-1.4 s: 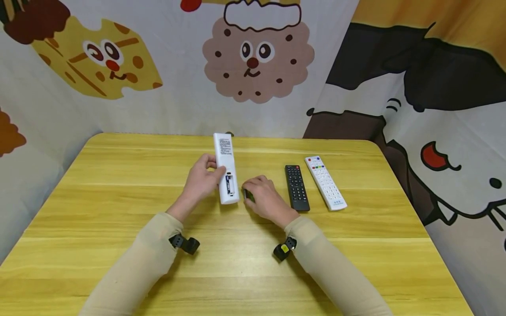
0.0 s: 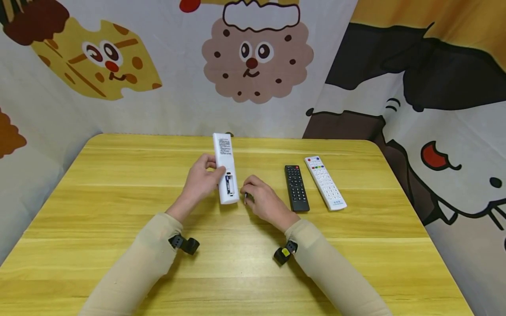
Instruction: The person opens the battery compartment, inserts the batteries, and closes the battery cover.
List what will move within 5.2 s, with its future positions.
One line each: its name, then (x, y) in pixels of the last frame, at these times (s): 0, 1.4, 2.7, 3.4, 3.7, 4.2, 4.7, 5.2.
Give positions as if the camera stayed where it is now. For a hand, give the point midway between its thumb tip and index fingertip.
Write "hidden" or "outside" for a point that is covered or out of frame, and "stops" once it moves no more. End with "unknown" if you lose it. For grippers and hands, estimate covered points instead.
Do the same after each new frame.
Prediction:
blue battery: (245, 195) (242, 187) (236, 192) (234, 187) (234, 187) (237, 188) stops
right hand: (244, 197) (245, 186) (236, 198) (235, 197) (235, 197) (237, 192) (239, 188) (241, 185)

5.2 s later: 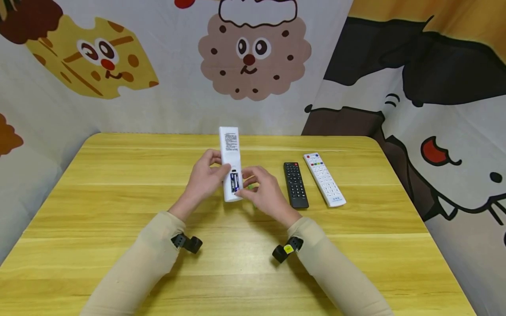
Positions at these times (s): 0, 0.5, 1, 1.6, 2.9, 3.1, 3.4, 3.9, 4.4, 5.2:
right hand: (239, 183) (241, 183) (243, 183) (243, 185) (260, 193) (262, 194) (263, 196) (265, 198) (265, 199) (264, 194)

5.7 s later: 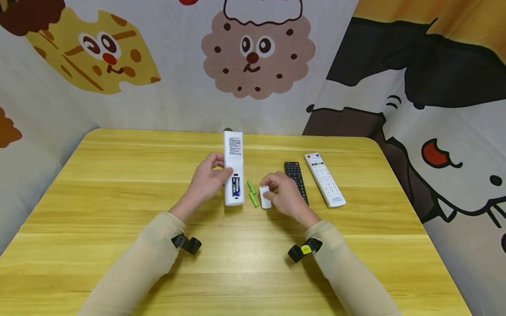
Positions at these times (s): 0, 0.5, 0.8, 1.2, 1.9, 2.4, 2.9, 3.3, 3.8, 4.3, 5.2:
white battery cover: (266, 197) (258, 195) (254, 194) (248, 191) (241, 189) stops
right hand: (264, 191) (258, 188) (255, 186) (250, 183) (244, 182) (243, 183) (243, 183) (243, 184) (245, 180) (248, 177) (249, 174)

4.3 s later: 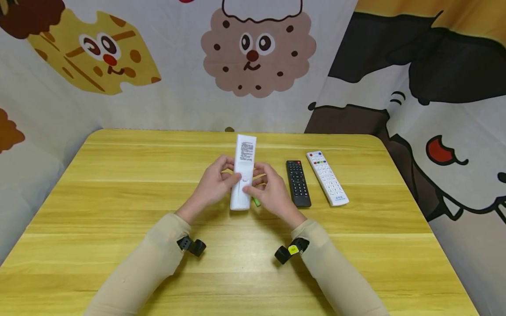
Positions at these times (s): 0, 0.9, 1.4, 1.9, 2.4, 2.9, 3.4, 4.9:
white remote control: (244, 172) (245, 174) (246, 177) (243, 178) (235, 177) (225, 176) (214, 176) (174, 177)
left hand: (241, 171) (241, 170) (243, 171) (243, 171) (234, 171) (224, 172) (213, 172) (176, 173)
right hand: (249, 177) (250, 174) (251, 173) (249, 173) (250, 176) (257, 174) (268, 172) (313, 168)

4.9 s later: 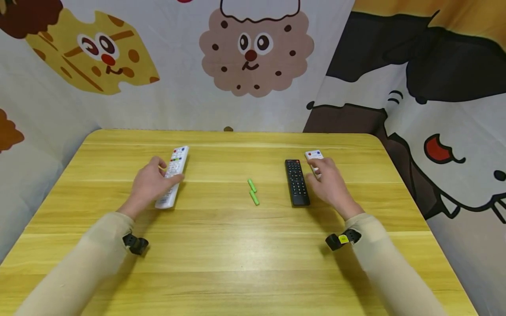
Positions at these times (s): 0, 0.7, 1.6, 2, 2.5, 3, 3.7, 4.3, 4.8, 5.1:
white remote control: (315, 160) (318, 166) (318, 165) (318, 165) (321, 167) (321, 175) (314, 171) (306, 169) (298, 167) (287, 169)
left hand: (175, 172) (171, 175) (172, 175) (173, 172) (177, 172) (178, 173) (181, 174) (185, 175) (193, 174) (199, 173)
right hand: (311, 167) (322, 172) (324, 177) (326, 176) (328, 175) (324, 173) (317, 167) (310, 165) (304, 164) (292, 168)

